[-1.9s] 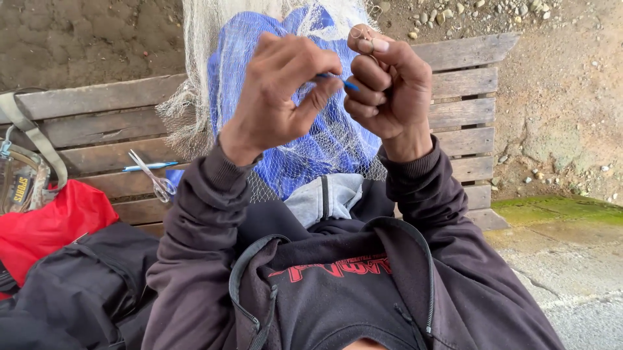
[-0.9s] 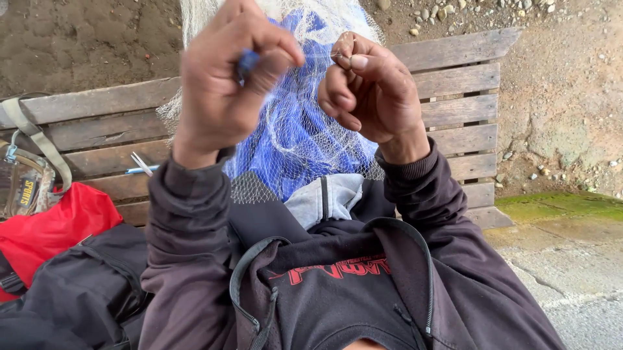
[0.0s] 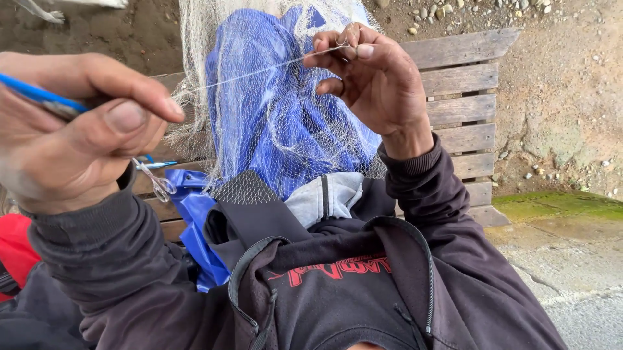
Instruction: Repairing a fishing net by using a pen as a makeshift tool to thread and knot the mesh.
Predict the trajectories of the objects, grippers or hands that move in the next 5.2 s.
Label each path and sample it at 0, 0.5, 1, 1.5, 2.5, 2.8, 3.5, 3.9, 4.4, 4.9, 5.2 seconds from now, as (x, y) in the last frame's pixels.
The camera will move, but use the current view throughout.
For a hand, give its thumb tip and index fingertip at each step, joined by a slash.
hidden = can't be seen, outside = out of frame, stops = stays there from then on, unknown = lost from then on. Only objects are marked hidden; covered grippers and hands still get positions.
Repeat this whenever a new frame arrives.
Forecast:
blue netting needle: (44, 97) (64, 230) (247, 201) (267, 200) (294, 79) (328, 71) (258, 230) (273, 131) (260, 114) (248, 105) (239, 104)
white fishing net: (273, 97) (274, 98) (276, 99) (263, 100) (284, 96) (290, 88) (289, 85) (283, 87) (271, 86) (255, 67) (253, 57)
left hand: (128, 112)/(173, 95) (135, 227)/(166, 217) (244, 195)/(261, 184) (259, 187)/(260, 195) (292, 77)/(298, 73) (341, 80)/(338, 61) (272, 231)/(279, 224) (270, 125)/(282, 101) (266, 105)/(281, 94) (271, 98)/(280, 82) (263, 99)/(271, 91)
right hand: (354, 53)/(350, 55) (351, 49)/(346, 53) (314, 76)/(315, 78) (275, 123)/(259, 106) (367, 71)/(366, 71) (368, 73)/(366, 72) (323, 54)/(323, 54) (331, 67)/(322, 63) (313, 87)/(313, 84) (323, 56)/(327, 21) (308, 54)/outside

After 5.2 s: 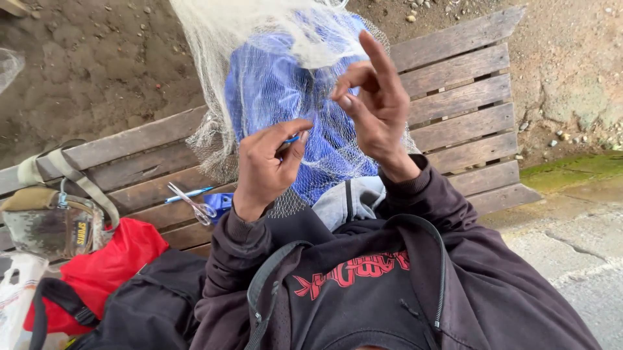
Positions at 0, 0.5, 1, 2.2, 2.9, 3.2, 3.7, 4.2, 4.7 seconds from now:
blue netting needle: (286, 143) (288, 176) (312, 204) (300, 216) (266, 211) (276, 129) (305, 119) (377, 207) (280, 128)
white fishing net: (294, 102) (301, 109) (292, 130) (295, 129) (296, 129) (301, 117) (302, 113) (298, 110) (307, 128)
left hand: (306, 136)/(311, 127) (300, 164)/(310, 155) (311, 191)/(321, 175) (295, 210)/(303, 193) (279, 202)/(280, 181) (272, 132)/(279, 119) (312, 137)/(302, 105) (383, 196)/(388, 211) (283, 111)/(293, 118)
right hand: (341, 91)/(370, 37) (338, 104)/(327, 84) (315, 117)/(315, 117) (303, 130)/(303, 128) (311, 129)/(313, 128) (319, 119)/(321, 119) (319, 124)/(321, 117) (312, 99)/(314, 97) (323, 107)/(322, 107)

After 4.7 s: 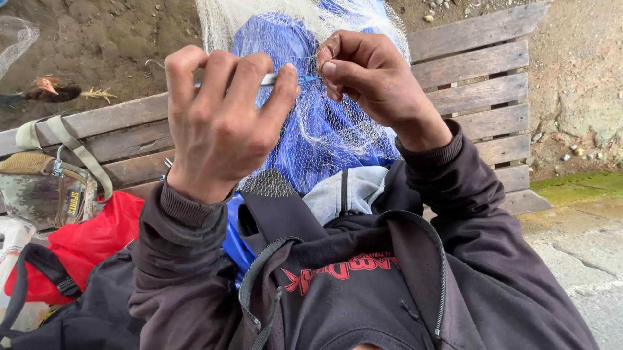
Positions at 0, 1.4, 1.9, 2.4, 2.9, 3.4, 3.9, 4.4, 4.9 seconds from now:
blue netting needle: (271, 80) (294, 181) (307, 186) (295, 190) (295, 188) (294, 195) (281, 223) (263, 226) (248, 206)
white fishing net: (304, 92) (288, 90) (288, 90) (292, 92) (293, 94) (294, 95) (290, 98) (293, 93) (295, 96)
left hand: (274, 59)/(287, 70) (284, 163)/(300, 137) (293, 173)/(313, 145) (286, 177)/(300, 152) (289, 185)/(303, 153) (290, 182)/(304, 163) (287, 194)/(302, 184) (286, 194)/(304, 194) (277, 177)/(291, 170)
right hand: (322, 68)/(322, 70) (287, 73)/(287, 76) (292, 71)/(291, 73) (308, 73)/(303, 62) (312, 74)/(309, 62) (298, 82)/(293, 73) (307, 79)/(305, 68) (319, 60)/(321, 60) (324, 35)/(328, 21)

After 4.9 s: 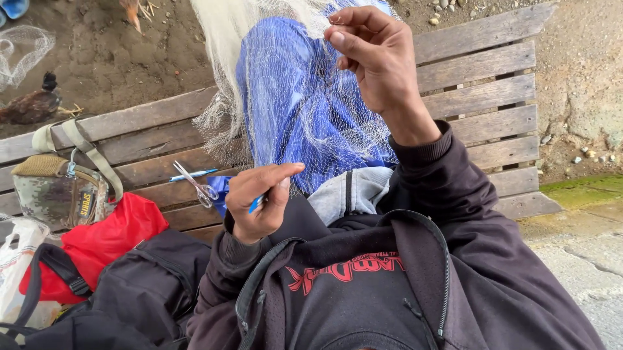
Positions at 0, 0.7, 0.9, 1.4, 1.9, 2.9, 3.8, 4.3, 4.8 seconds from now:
blue netting needle: (256, 202) (255, 184) (265, 199) (285, 193) (285, 194) (283, 195) (234, 142) (324, 44) (339, 51)
white fishing net: (302, 95) (314, 93) (313, 94) (307, 91) (303, 94) (304, 94) (313, 94) (326, 89) (328, 89)
left hand: (285, 175)/(298, 168) (280, 161)/(292, 154) (286, 175)/(300, 166) (281, 174)/(299, 159) (281, 172)/(296, 160) (278, 174)/(293, 160) (246, 131)/(252, 129) (325, 50)/(333, 34) (340, 70)/(332, 39)
right hand: (331, 36)/(334, 22) (343, 42)/(341, 39) (337, 40)/(338, 37) (318, 85)/(318, 87) (322, 84)/(321, 84) (327, 75)/(327, 79) (352, 40)/(361, 43) (360, 46)/(370, 49) (352, 52)/(352, 51)

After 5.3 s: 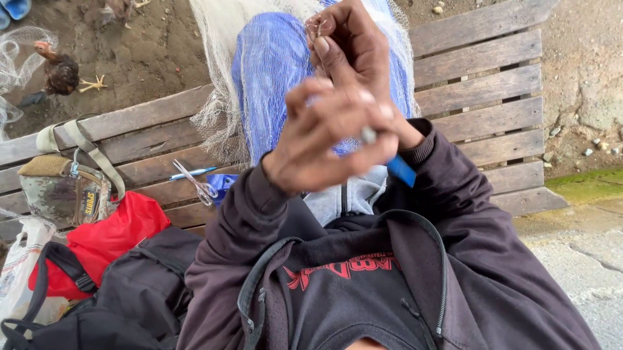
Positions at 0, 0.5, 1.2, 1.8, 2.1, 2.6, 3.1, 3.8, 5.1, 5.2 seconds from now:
blue netting needle: (382, 151) (266, 80) (295, 139) (291, 180) (309, 175) (311, 158) (309, 156) (257, 171) (332, 41) (314, 44)
white fishing net: (292, 83) (305, 93) (289, 84) (286, 93) (285, 92) (296, 91) (295, 90) (296, 95) (316, 92) (316, 92)
left hand: (390, 125)/(395, 140) (271, 73)/(282, 72) (348, 123)/(314, 71) (300, 158)/(289, 126) (295, 159)/(320, 134) (303, 143)/(313, 124) (302, 145)/(310, 124) (271, 154)/(279, 137) (320, 68)/(324, 27) (327, 54)/(336, 18)
right hand: (317, 38)/(329, 38) (325, 38)/(334, 33) (318, 39)/(329, 32) (294, 47)/(303, 45) (293, 51)/(302, 51) (304, 60)/(307, 59) (306, 66)/(309, 65) (349, 29)/(357, 32) (331, 49)/(334, 51) (329, 41)/(322, 58)

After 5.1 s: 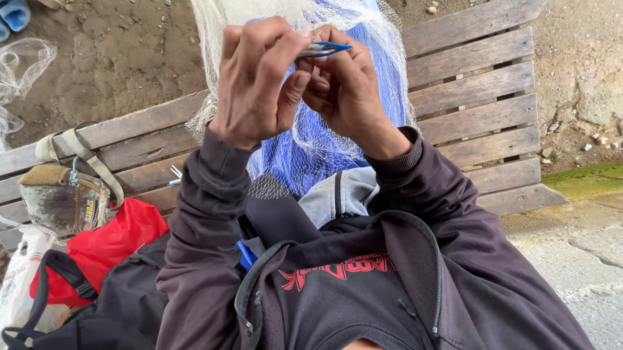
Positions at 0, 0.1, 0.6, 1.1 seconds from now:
blue netting needle: (311, 49) (295, 52) (365, 156) (222, 65)
white fishing net: (302, 97) (300, 98) (282, 85) (286, 100)
left hand: (302, 75)/(304, 35) (308, 61)/(315, 25) (368, 141)/(375, 150) (216, 47)/(243, 57)
right hand: (314, 55)/(317, 57) (310, 48)/(305, 64) (289, 48)/(295, 48) (303, 46)/(308, 45)

